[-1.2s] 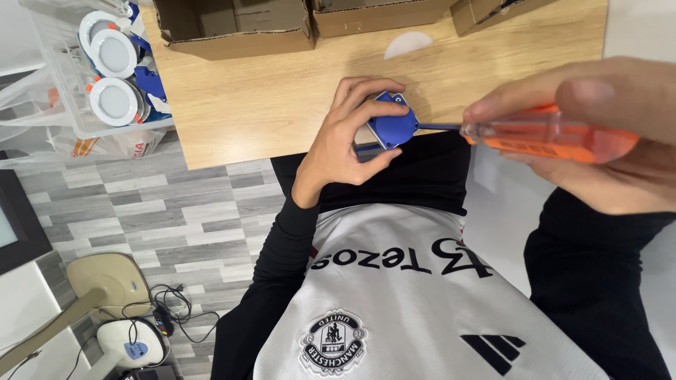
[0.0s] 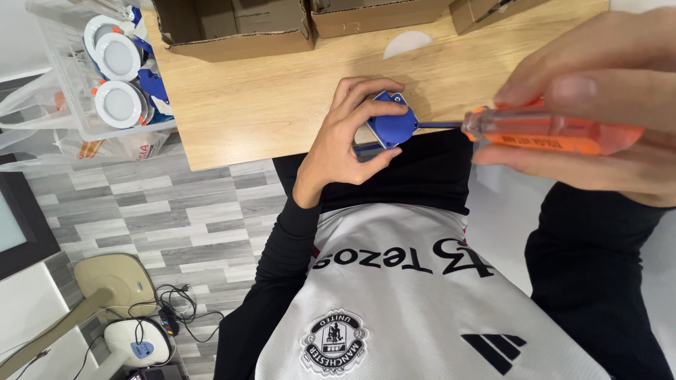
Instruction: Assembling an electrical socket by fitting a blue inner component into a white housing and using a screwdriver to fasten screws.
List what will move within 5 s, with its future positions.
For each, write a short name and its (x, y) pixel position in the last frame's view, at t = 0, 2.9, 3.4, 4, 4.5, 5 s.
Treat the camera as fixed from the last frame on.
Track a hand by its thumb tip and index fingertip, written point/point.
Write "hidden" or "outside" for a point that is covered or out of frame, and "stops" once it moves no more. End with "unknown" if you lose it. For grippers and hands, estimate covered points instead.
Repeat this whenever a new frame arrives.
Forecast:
blue and white socket: (389, 125) (400, 131) (399, 136) (407, 130) (389, 114) (399, 114)
orange-handled screwdriver: (525, 129) (565, 148) (573, 113) (417, 41) (368, 55) (372, 45)
left hand: (403, 148)/(405, 112) (412, 146)/(401, 122) (416, 145)/(409, 115) (406, 115)/(413, 105) (382, 86)/(393, 93) (385, 93)/(399, 92)
right hand: (495, 156)/(515, 74) (574, 137)/(539, 150) (605, 117)/(595, 97) (445, 36)/(425, 4) (403, 56)/(367, 22) (395, 26)/(388, 12)

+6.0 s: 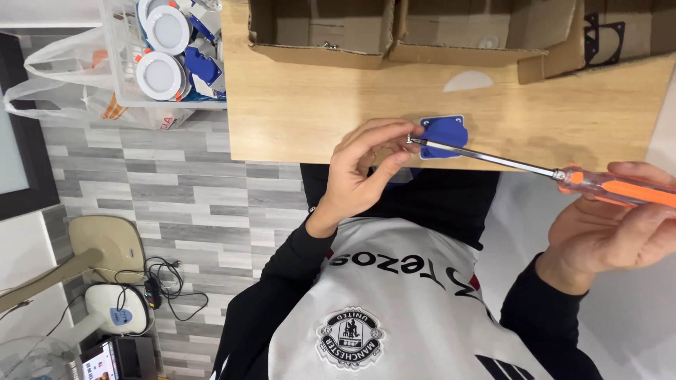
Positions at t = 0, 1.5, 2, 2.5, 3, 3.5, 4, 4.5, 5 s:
orange-handled screwdriver: (576, 179) (599, 206) (615, 177) (607, 150) (601, 146) (607, 151) (596, 152) (603, 149) (594, 143)
small silver screw: (410, 138) (439, 193) (465, 168) (478, 152) stops
left hand: (407, 154)/(411, 128) (444, 206)/(438, 190) (430, 166)/(464, 129) (447, 172)/(464, 124) stops
right hand: (667, 204)/(638, 180) outside/(666, 188) outside (644, 156)/(641, 114) (548, 142)/(611, 126) (604, 180)/(599, 133) (544, 156)/(620, 132) (599, 172)/(575, 133) (543, 154)/(612, 128)

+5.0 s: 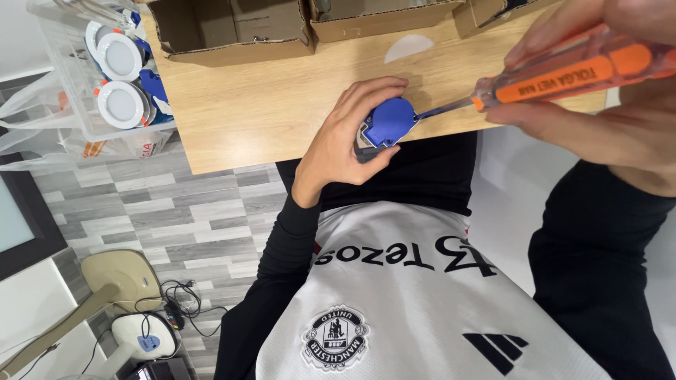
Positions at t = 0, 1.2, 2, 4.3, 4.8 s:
blue and white socket: (388, 122) (392, 121) (391, 120) (386, 130) (392, 107)
orange-handled screwdriver: (523, 87) (520, 106) (525, 107) (452, 6) outside
small silver screw: (415, 118) (425, 120) (429, 119) hidden hidden
left hand: (401, 146)/(404, 92) (405, 145)/(407, 91) (405, 144)/(407, 90) (417, 155)/(402, 103) (417, 136)/(395, 81)
right hand: (477, 109)/(536, 67) (467, 138)/(538, 45) (522, 124)/(557, 42) (483, 43)/outside (356, 19)/outside

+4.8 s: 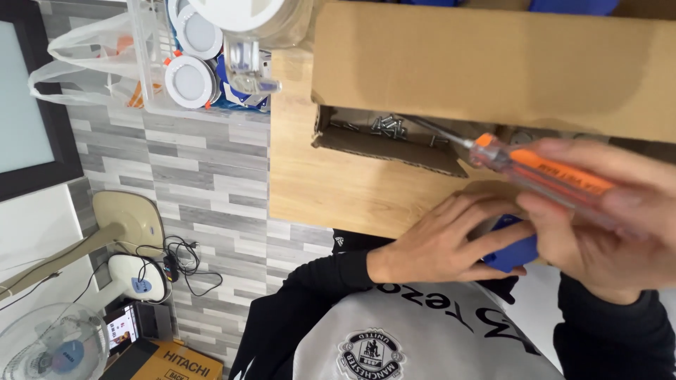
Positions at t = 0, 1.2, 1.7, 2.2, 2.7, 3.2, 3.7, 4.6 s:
blue and white socket: (509, 243) (498, 243) (494, 233) (495, 228) (495, 228) (495, 228) (495, 228) (488, 245)
orange-handled screwdriver: (520, 166) (506, 227) (546, 209) (632, 249) (646, 343) (645, 338) (665, 334) outside
small silver screw: hidden hidden hidden (432, 151) (445, 269) (456, 280) (470, 294) (559, 335)
left hand: (521, 274)/(527, 226) (518, 260)/(505, 230) (507, 270)/(500, 218) (434, 246)/(434, 212) (456, 280)/(460, 269) (458, 287)/(463, 287) (495, 332)/(502, 302) (502, 278)/(518, 257)
right hand: (536, 192)/(630, 180) (546, 251)/(508, 212) (584, 226)/(572, 209) outside outside outside outside outside

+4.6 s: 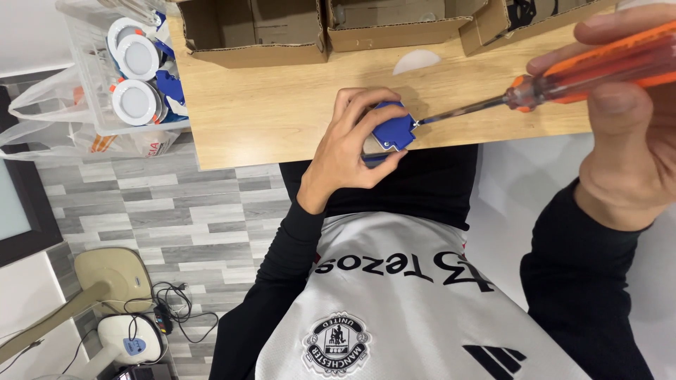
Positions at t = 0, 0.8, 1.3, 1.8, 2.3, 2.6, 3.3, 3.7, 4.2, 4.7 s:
orange-handled screwdriver: (544, 89) (521, 88) (508, 93) (509, 100) (510, 105) (509, 116) (513, 103) (497, 97) (492, 116) (501, 109)
small silver screw: (415, 123) (413, 125) (415, 124) (415, 125) (420, 122) (423, 122) (437, 126) stops
right hand: (621, 76)/(579, 40) (470, 101)/outside (495, 138)/(471, 96) (459, 117)/(521, 101) (530, 108)/(559, 41) (616, 104)/(503, 132) (518, 129)/(522, 52) (459, 114)/(502, 38) (440, 128)/(491, 64) (462, 134)/(506, 47)

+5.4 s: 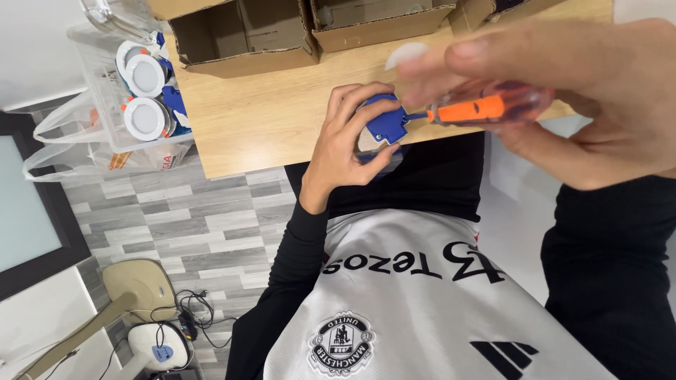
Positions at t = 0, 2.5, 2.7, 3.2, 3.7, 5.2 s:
blue and white socket: (382, 121) (384, 127) (378, 124) (377, 113) (374, 107) (392, 112)
orange-handled screwdriver: (470, 109) hidden (531, 83) (477, 57) (427, 63) (423, 63)
left hand: (399, 143)/(398, 107) (398, 148)/(396, 111) (382, 146)/(370, 96) (407, 134)/(375, 83) (392, 131)/(362, 87) (395, 132)/(381, 89)

